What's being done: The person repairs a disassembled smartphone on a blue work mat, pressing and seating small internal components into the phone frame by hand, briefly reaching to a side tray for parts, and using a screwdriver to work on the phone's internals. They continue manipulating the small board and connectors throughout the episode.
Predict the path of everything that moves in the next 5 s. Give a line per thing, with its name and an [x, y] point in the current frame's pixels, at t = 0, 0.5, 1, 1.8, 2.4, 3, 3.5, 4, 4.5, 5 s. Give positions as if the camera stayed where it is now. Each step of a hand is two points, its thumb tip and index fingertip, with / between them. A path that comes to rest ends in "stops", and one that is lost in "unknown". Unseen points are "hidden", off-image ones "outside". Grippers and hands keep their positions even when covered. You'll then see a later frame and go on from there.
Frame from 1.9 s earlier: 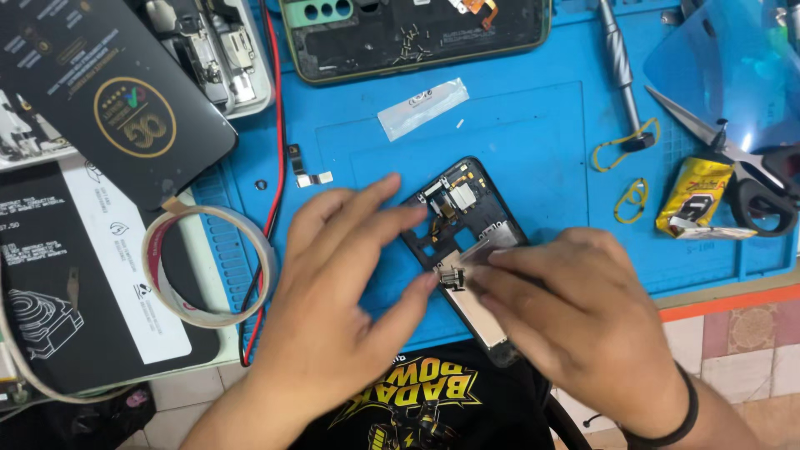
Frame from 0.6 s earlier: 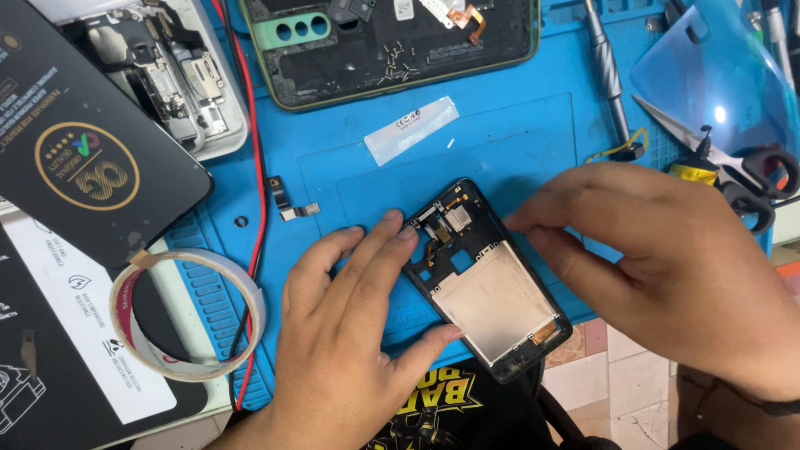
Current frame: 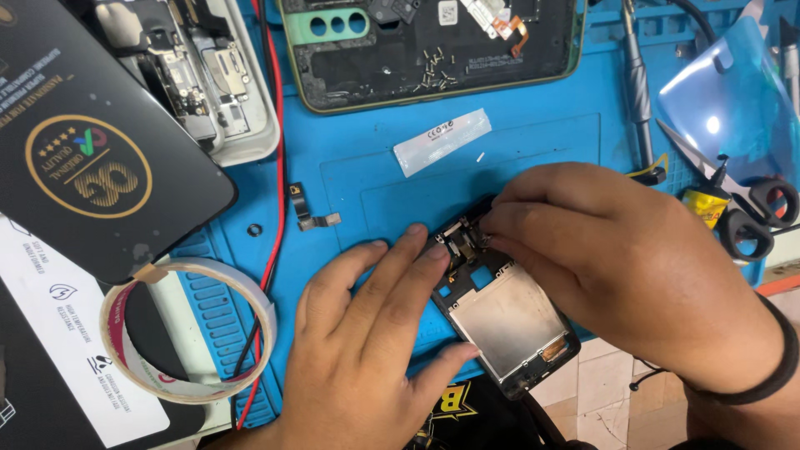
small black and silver metal phone component: [476, 235] [476, 237] [492, 238] [491, 242] [480, 240] [486, 239] [489, 241] [489, 240] [488, 241] [481, 241]
right hand: [509, 257]/[491, 225] [516, 265]/[492, 232] [517, 273]/[509, 247] [506, 271]/[492, 229] [505, 271]/[483, 230] [509, 268]/[487, 227] [509, 264]/[500, 226] [505, 264]/[499, 225] [501, 265]/[499, 228] [502, 261]/[492, 231]

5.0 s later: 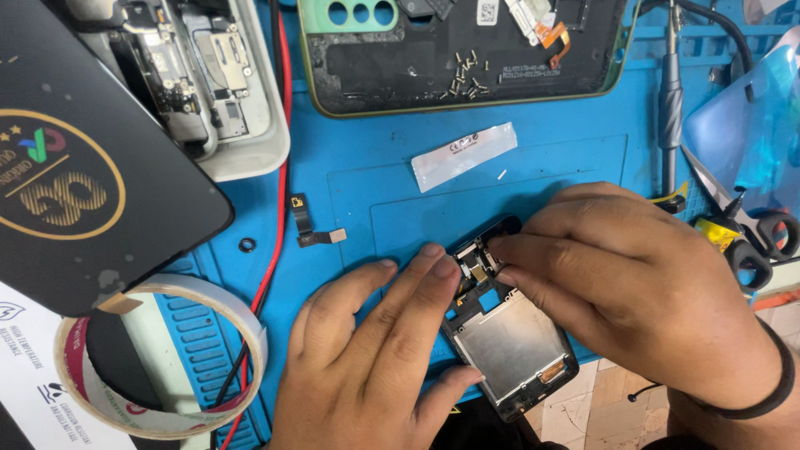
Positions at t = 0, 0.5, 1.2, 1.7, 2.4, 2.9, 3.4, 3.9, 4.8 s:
left hand: [473, 383]/[445, 270] [472, 382]/[444, 269] [470, 373]/[442, 269] [469, 371]/[439, 264] [467, 372]/[441, 266] [466, 380]/[437, 261] [469, 383]/[434, 255] stops
right hand: [512, 283]/[506, 253] [508, 281]/[505, 248] [510, 278]/[503, 240] [511, 275]/[504, 238] [512, 282]/[502, 234] [504, 279]/[503, 243] [512, 282]/[512, 245] [509, 282]/[509, 244] [509, 283]/[504, 243]

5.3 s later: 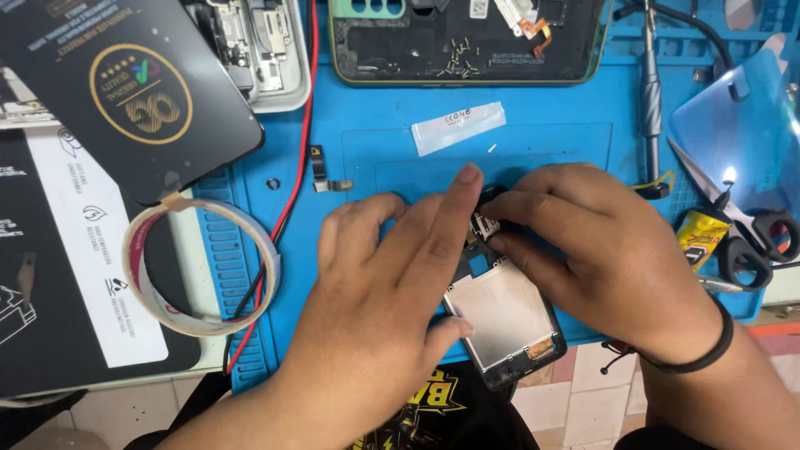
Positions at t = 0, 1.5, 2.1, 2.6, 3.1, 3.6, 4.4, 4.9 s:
small black and silver metal phone component: [485, 226] [524, 355] [530, 365] [524, 379] [522, 385] [529, 403] [527, 422] [529, 429]
left hand: [468, 338]/[468, 179] [513, 392]/[517, 346] [528, 409]/[519, 363] [518, 417]/[507, 383] [522, 419]/[514, 387] [528, 439]/[524, 404] outside/[516, 428] outside/[515, 434]
right hand: [499, 249]/[495, 209] [548, 336]/[518, 334] [542, 375]/[562, 341] [538, 392]/[551, 363] [527, 403]/[540, 372] [534, 418]/[527, 378] [532, 430]/[535, 395] [535, 439]/[534, 405]

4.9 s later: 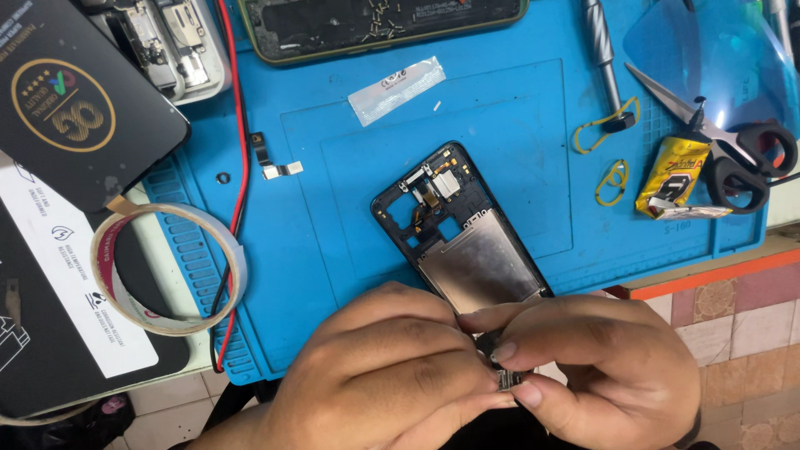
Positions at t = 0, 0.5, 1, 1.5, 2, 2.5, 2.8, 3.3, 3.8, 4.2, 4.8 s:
small black and silver metal phone component: [508, 375] [507, 367] [511, 347] [499, 351] [497, 354] [498, 351] [505, 355] [511, 368] [489, 228] [461, 176] [450, 175]
left hand: [510, 402]/[482, 377] [501, 398]/[488, 364] [485, 366]/[493, 335] [480, 371]/[478, 329] [480, 371]/[476, 329] [478, 366]/[477, 335] [483, 371]/[482, 341] [473, 382]/[475, 332] [423, 284]/[377, 207] [423, 255]/[378, 165] [415, 205]/[401, 176]
right hand: [523, 387]/[516, 353] [534, 389]/[526, 346] [522, 363]/[529, 324] [517, 361]/[518, 331] [512, 370]/[506, 336] [514, 365]/[514, 333] [523, 372]/[522, 345] [532, 381]/[536, 351] [489, 245]/[493, 196] [471, 201]/[454, 150] [469, 196]/[458, 157]

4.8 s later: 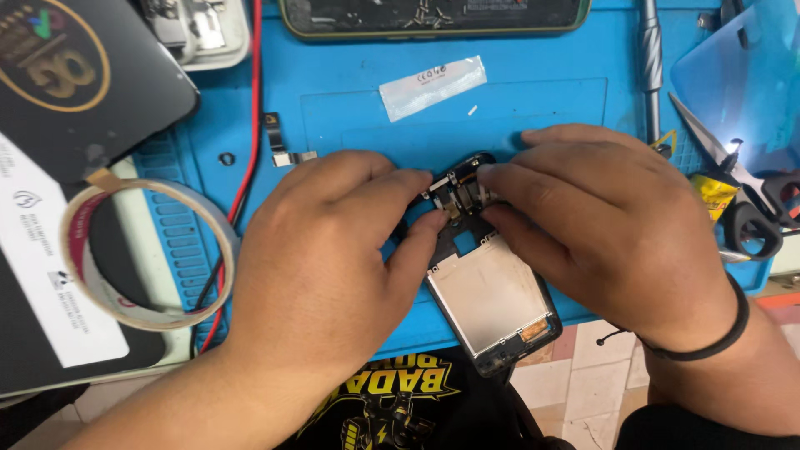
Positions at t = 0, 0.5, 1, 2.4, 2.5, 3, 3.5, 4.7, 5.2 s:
small black and silver metal phone component: [476, 191] [465, 198] [470, 200] [466, 202] [466, 205] [473, 204] [476, 206] [468, 205] [469, 206]
left hand: [436, 219]/[424, 185] [435, 219]/[426, 188] [435, 214]/[429, 185] [445, 212]/[424, 188] [437, 212]/[419, 191] [450, 216]/[414, 199] [450, 220]/[422, 193] [452, 266]/[431, 187] [452, 259]/[435, 186]
right hand: [492, 215]/[490, 174] [488, 221]/[475, 180] [493, 224]/[472, 182] [487, 223]/[478, 182] [487, 224]/[477, 189] [485, 226]/[478, 195] [482, 227]/[480, 199] [487, 229]/[477, 193] [482, 233]/[473, 191]

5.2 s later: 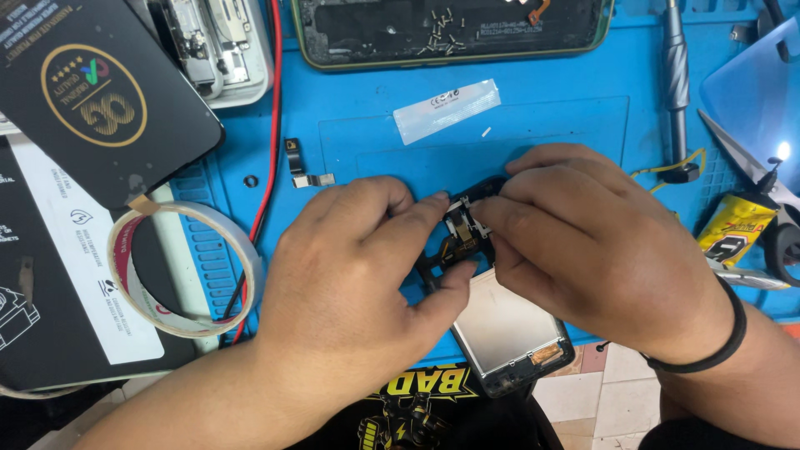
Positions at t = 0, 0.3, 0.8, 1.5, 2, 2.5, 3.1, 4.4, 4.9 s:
left hand: [461, 277]/[444, 205] [464, 250]/[443, 206] [461, 241]/[441, 209] [458, 242]/[439, 209] [460, 241]/[439, 207] [457, 244]/[441, 206] [458, 241]/[441, 207] [458, 271]/[444, 204] [456, 273]/[443, 203]

